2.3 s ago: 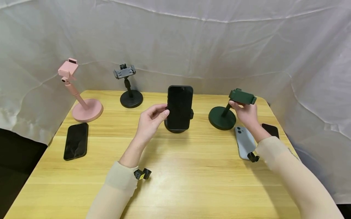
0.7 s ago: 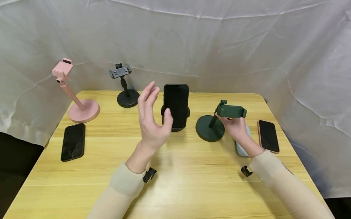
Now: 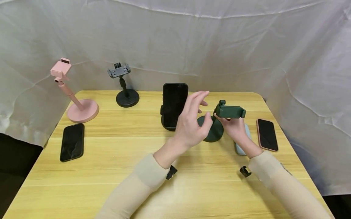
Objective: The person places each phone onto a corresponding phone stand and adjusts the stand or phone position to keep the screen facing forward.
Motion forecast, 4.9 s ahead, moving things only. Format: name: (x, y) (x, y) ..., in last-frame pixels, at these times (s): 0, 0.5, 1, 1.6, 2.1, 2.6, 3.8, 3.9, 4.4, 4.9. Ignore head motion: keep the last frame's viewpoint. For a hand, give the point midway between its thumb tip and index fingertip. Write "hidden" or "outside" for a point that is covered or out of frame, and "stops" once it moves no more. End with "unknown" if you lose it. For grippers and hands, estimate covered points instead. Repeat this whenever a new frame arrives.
phone in light blue case: (241, 141) (241, 141) (241, 141) (241, 141) (241, 141) (241, 141) (241, 141) (243, 138) (241, 139) (242, 131)
left hand: (210, 103) (222, 109) (223, 111) stops
right hand: (217, 113) (221, 112) (236, 107) (243, 108) (244, 109) (247, 110) (244, 130) (243, 132) (242, 136) (245, 126)

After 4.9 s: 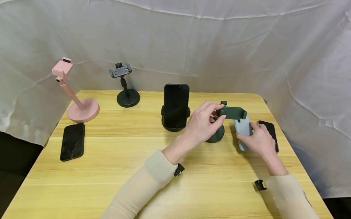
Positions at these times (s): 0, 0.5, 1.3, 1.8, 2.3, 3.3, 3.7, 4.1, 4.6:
phone in light blue case: (243, 133) (251, 120) (261, 109) (246, 108) (239, 109) (228, 105) (231, 105) (229, 107) (223, 108)
left hand: (225, 112) (225, 112) (226, 112) (223, 107) (226, 102) (226, 99) (219, 100) (215, 102) (211, 104)
right hand: (245, 127) (253, 116) (263, 107) (248, 106) (240, 108) (228, 110) (234, 111) (230, 110) (227, 109)

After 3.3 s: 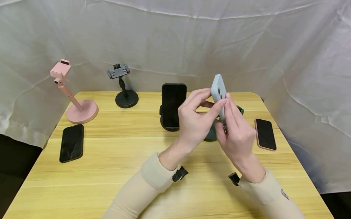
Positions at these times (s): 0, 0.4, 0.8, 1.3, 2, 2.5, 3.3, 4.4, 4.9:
phone in light blue case: (220, 101) (224, 101) (223, 103) (217, 105) (220, 107) (223, 110) (250, 88) (245, 83) (243, 84)
left hand: (222, 98) (215, 98) (212, 101) (208, 103) (211, 106) (214, 108) (218, 104) (220, 110) (220, 110)
right hand: (224, 109) (231, 109) (227, 108) (223, 108) (235, 95) (233, 99) (265, 74) (257, 68) (254, 67)

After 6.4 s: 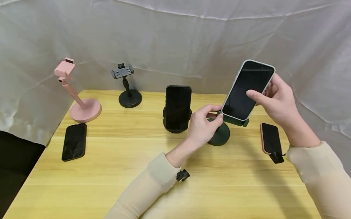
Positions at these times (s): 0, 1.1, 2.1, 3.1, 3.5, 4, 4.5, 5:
dark green phone stand: (222, 129) (221, 129) (220, 129) (221, 131) (219, 134) (218, 137) (218, 137) (218, 134)
phone in light blue case: (248, 91) (247, 92) (244, 96) (245, 98) (240, 105) (236, 109) (235, 111) (231, 107)
left hand: (224, 112) (223, 114) (223, 112) (222, 113) (222, 113) (222, 111) (223, 110) (218, 105)
right hand: (252, 85) (248, 90) (245, 93) (246, 93) (242, 101) (236, 106) (235, 107) (230, 104)

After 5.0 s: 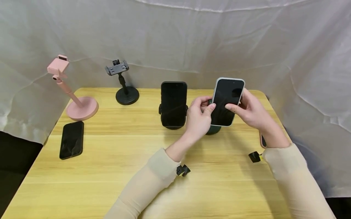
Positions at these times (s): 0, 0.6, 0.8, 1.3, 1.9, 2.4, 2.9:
dark green phone stand: (214, 129) (214, 129) (213, 129) (207, 118) stops
left hand: (214, 101) (214, 101) (214, 100) (209, 105) (139, 92) (108, 85) (115, 82)

